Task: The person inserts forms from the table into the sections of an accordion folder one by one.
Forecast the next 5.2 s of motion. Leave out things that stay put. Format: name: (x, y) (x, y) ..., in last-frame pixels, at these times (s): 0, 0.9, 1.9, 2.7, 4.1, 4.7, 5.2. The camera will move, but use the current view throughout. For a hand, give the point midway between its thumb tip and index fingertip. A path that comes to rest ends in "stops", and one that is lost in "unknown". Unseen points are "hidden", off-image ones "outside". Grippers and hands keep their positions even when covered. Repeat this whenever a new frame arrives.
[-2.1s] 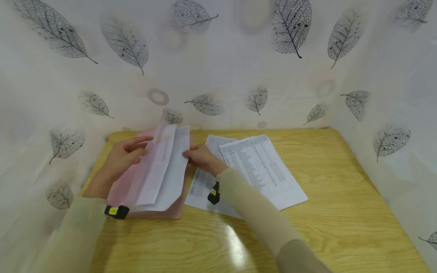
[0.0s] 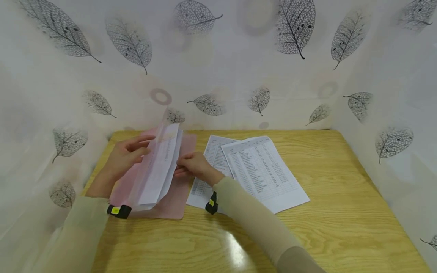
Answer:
right hand: (175, 164) (184, 159) (226, 153) (261, 141) (272, 146) (275, 144) (275, 149)

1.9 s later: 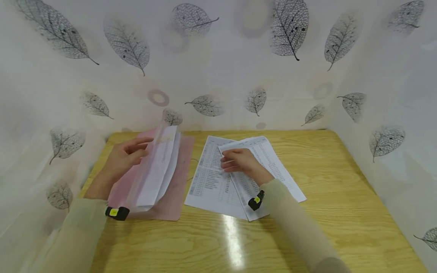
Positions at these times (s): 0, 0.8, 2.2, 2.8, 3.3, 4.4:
printed paper form: (267, 167) (267, 167) (258, 175) (259, 175) (259, 177) (250, 174)
right hand: (223, 154) (257, 141) (269, 146) (272, 144) (271, 149) (268, 154)

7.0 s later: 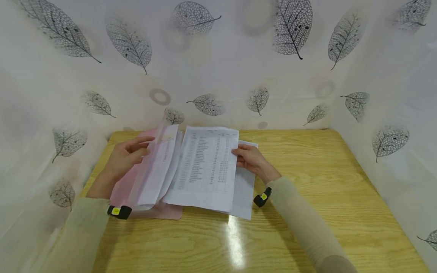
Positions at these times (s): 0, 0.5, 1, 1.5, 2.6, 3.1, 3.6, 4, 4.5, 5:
printed paper form: (206, 167) (202, 172) (197, 172) (194, 171) (184, 174) (180, 175) (178, 175) stops
right hand: (231, 149) (227, 151) (221, 151) (219, 151) (202, 152) (190, 156) (186, 157) (184, 157) (186, 162) (183, 165)

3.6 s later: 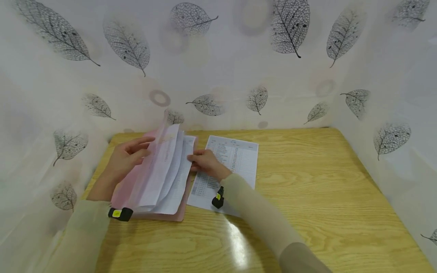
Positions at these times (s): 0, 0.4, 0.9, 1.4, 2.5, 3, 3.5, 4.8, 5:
printed paper form: (210, 186) (210, 186) (210, 186) (210, 186) (210, 186) (210, 186) (210, 186) (223, 177) (222, 177)
right hand: (186, 158) (184, 157) (186, 162) (183, 166) (202, 157) (231, 148) (252, 147) stops

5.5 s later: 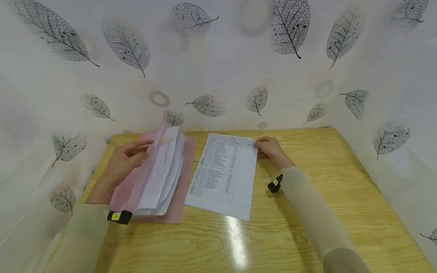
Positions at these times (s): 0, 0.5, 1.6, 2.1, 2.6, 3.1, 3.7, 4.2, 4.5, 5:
printed paper form: (225, 175) (225, 174) (227, 162) (220, 163) (213, 165) (215, 164) (214, 161) (209, 167) (210, 168) (212, 175)
right hand: (254, 143) (257, 142) (254, 146) (249, 147) (241, 148) (243, 146) (242, 145) (237, 148) (237, 149) (237, 153)

